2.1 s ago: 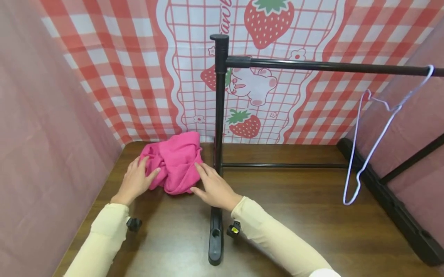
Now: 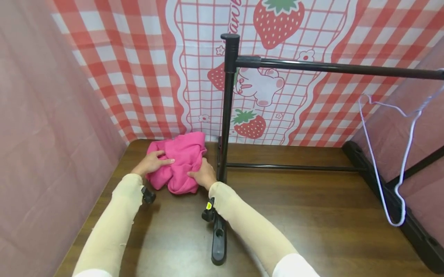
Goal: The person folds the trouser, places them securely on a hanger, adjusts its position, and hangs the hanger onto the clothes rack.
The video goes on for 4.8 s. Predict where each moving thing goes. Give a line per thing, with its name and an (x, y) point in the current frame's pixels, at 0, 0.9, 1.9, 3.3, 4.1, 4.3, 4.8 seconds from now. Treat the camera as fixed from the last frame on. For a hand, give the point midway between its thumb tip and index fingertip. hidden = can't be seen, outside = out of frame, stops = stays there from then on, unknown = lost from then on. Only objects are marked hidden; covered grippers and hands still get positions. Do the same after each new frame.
pink trousers: (179, 162) (178, 161) (176, 169) (242, 200) (247, 210) stops
left hand: (175, 155) (174, 156) (168, 169) (235, 211) (223, 197) (213, 193) (195, 184)
right hand: (198, 166) (197, 167) (194, 173) (274, 202) (286, 202) (287, 198) (287, 207)

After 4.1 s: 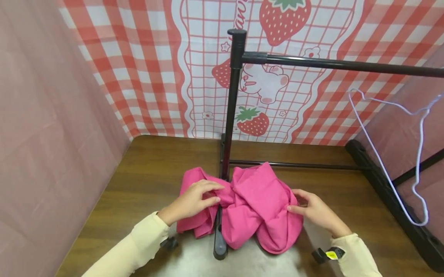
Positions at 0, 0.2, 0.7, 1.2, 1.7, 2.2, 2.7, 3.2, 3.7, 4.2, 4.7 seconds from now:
pink trousers: (250, 206) (249, 205) (249, 206) (250, 206) (249, 202) (249, 202) (247, 203) (248, 202) (243, 203) stops
left hand: (226, 193) (216, 190) (199, 181) (204, 190) (187, 185) (183, 185) (182, 190) (178, 188) (165, 188) (164, 182) (164, 180)
right hand: (289, 199) (289, 196) (290, 204) (291, 205) (318, 201) (320, 188) (293, 190) (317, 195) (330, 198) (329, 193) (330, 191)

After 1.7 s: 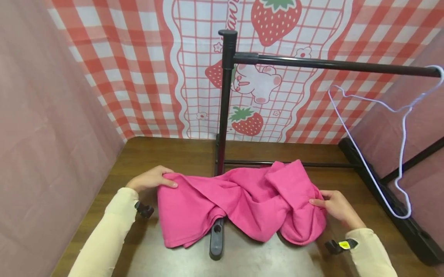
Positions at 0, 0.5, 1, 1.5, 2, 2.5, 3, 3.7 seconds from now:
left hand: (182, 186) (178, 186) (177, 191) (173, 189) (160, 189) (159, 184) (159, 182) (163, 190)
right hand: (312, 199) (314, 186) (288, 188) (311, 193) (323, 196) (323, 191) (323, 189) (320, 198)

